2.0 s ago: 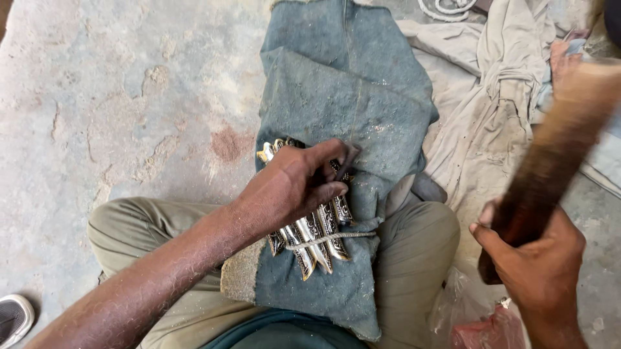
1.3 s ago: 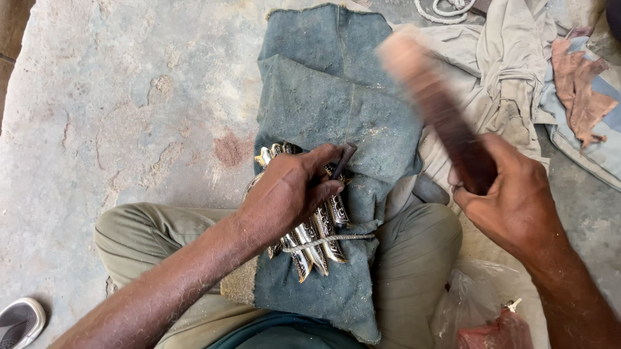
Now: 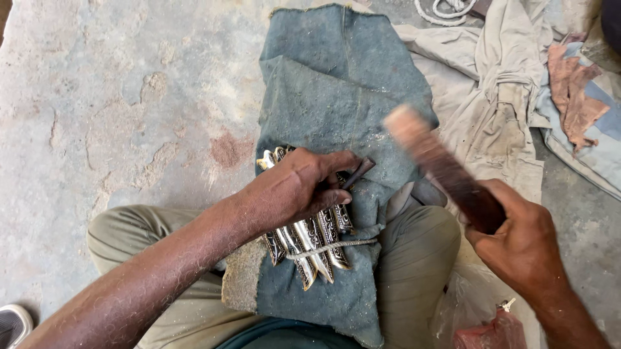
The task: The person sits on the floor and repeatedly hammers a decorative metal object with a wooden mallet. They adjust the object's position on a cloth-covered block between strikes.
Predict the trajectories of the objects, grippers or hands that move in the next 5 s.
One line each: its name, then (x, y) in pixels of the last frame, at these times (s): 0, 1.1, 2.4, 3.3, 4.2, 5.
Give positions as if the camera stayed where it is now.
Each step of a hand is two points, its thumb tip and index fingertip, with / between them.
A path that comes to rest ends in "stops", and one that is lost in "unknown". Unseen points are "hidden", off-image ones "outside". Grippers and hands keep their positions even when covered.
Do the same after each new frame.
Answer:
wooden mallet stick: (448, 172) (533, 176) (553, 182) (450, 132) (559, 143) (454, 166)
small metal chisel: (357, 174) (359, 178) (334, 155) (340, 155) (361, 170) (356, 162)
left hand: (351, 200)/(360, 169) (355, 205)/(372, 169) (342, 180)/(334, 162) (344, 185)/(328, 167) (354, 195)/(367, 163) (354, 186)/(356, 161)
right hand: (471, 227)/(471, 202) (467, 234)/(481, 211) (486, 229)/(506, 207) (499, 193)/(499, 159) (494, 208)/(509, 188) (483, 226)/(487, 193)

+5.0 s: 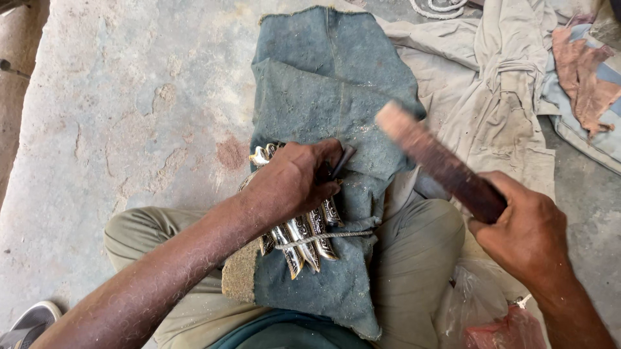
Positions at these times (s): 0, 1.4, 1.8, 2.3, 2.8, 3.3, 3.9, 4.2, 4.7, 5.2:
wooden mallet stick: (444, 163) hidden hidden hidden hidden (419, 253) (529, 220) (435, 232) (489, 238) (502, 252)
small metal chisel: (342, 163) (235, 184) (247, 188) (265, 196) (289, 205) (308, 211) (313, 221) (317, 222) (321, 227) (317, 232)
engraved metal petal ornament: (296, 218) (292, 216) (303, 206) (309, 212) (292, 217) stops
left hand: (341, 186)/(341, 162) (243, 179)/(243, 177) (268, 181)/(261, 162) (278, 183)/(278, 160) (289, 225)/(295, 200) (304, 233)/(313, 200) (305, 245)/(315, 208) (306, 245)/(318, 209) (310, 248)/(325, 214) (305, 255)/(326, 217)
right hand: (477, 221)/(480, 188) (413, 266)/(411, 241) (352, 232)/(351, 203) (395, 251)/(392, 233) (392, 212)/(393, 200) (401, 256)/(410, 238) (442, 285)/(459, 247) (438, 289)/(463, 255) (448, 289)/(475, 261) (463, 307)/(489, 277)

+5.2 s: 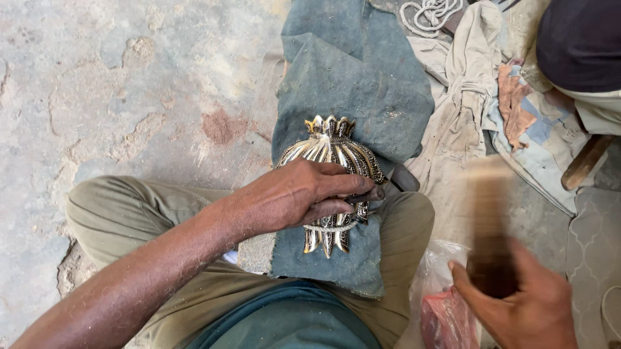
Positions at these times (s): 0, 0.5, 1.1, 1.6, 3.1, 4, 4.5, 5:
wooden mallet stick: (490, 228) (441, 244) (524, 252) (467, 249) (565, 218) (442, 207) (440, 197) (482, 197)
small metal chisel: (365, 197) (364, 201) (369, 203) (370, 202) (331, 170) (342, 185) (349, 180) (352, 186)
left hand: (351, 217)/(374, 185) (351, 219)/(374, 191) (354, 220)/(383, 194) (354, 219)/(384, 193) (338, 194)/(326, 172) (341, 207)/(348, 174) (344, 202)/(354, 169) (347, 205)/(360, 171)
right hand: (455, 270)/(477, 246) (448, 292)/(463, 273) (449, 276)/(470, 268) (443, 293)/(467, 269) (474, 275)/(493, 240) (501, 254)/(495, 216) (490, 247)/(493, 209) (481, 240)/(502, 208)

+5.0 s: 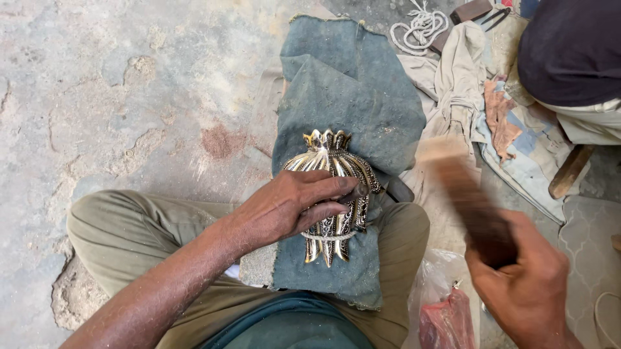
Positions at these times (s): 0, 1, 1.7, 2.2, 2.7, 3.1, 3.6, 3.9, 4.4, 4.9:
wooden mallet stick: (471, 204) (531, 205) (544, 211) (496, 167) (549, 124) (555, 139) (561, 134) (573, 145) (433, 164) (579, 103)
small metal chisel: (351, 193) (357, 200) (357, 201) (331, 180) (342, 181) (334, 176) (341, 179) (334, 165) (333, 167) (333, 157)
left hand: (346, 211)/(358, 179) (346, 217)/(363, 188) (346, 218)/(364, 191) (337, 203)/(330, 183) (340, 206)/(340, 177) (335, 200)/(337, 165) (339, 201)/(345, 174) (334, 191)/(337, 155) (333, 189)/(338, 154) (333, 185)/(341, 152)
right hand: (470, 244)/(489, 213) (484, 241)/(501, 223) (485, 236)/(501, 221) (487, 226)/(500, 210) (484, 206)/(494, 185) (483, 209)/(498, 189) (476, 186)/(491, 157) (500, 198)/(518, 176) (504, 204)/(496, 176) (495, 189)/(511, 160)

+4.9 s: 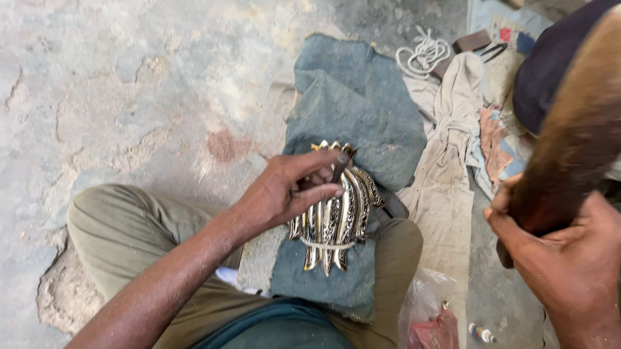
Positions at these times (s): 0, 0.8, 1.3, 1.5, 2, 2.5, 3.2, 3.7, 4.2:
wooden mallet stick: (572, 136) (446, 172) (437, 191) (437, 195) (435, 190) (524, 162) (592, 189) (473, 152) (597, 171)
small metal chisel: (339, 168) (341, 172) (341, 179) (342, 180) (344, 181) (347, 182) (346, 173) (347, 172) (354, 164)
left hand: (336, 195)/(346, 163) (338, 196)/(347, 165) (339, 198)/(346, 169) (337, 198)/(349, 167) (339, 201)/(354, 164) (339, 202)/(355, 167) (340, 194)/(353, 160) (343, 194)/(353, 161) (347, 187)/(360, 154)
right hand: (491, 210)/(508, 184) (498, 234)/(503, 196) (506, 234)/(489, 203) (506, 235)/(496, 205) (508, 238)/(502, 214) (505, 238)/(516, 212) (511, 222)/(530, 205) (518, 201)/(522, 166) (516, 219)/(531, 207)

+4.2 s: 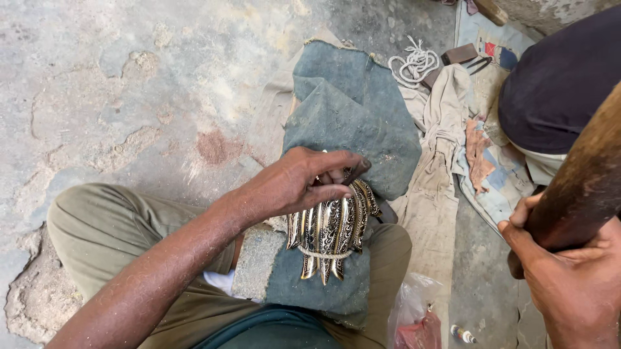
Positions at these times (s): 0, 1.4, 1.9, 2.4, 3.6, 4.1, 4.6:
wooden mallet stick: (580, 184) (502, 170) (449, 201) (450, 202) (574, 166) (451, 181) (385, 227)
small metal chisel: (355, 173) (359, 181) (358, 183) (355, 186) (361, 177) (327, 179) (341, 323)
left hand: (348, 196)/(361, 163) (345, 206)/(363, 172) (351, 205)/(367, 177) (351, 206)/(370, 179) (356, 196)/(372, 166) (334, 197)/(339, 177) (353, 340)/(334, 336)
right hand: (506, 227)/(521, 216) (499, 241)/(506, 209) (507, 246)/(504, 219) (505, 249)/(501, 216) (502, 222)/(512, 208) (471, 226)/(479, 216) (366, 236)/(371, 232)

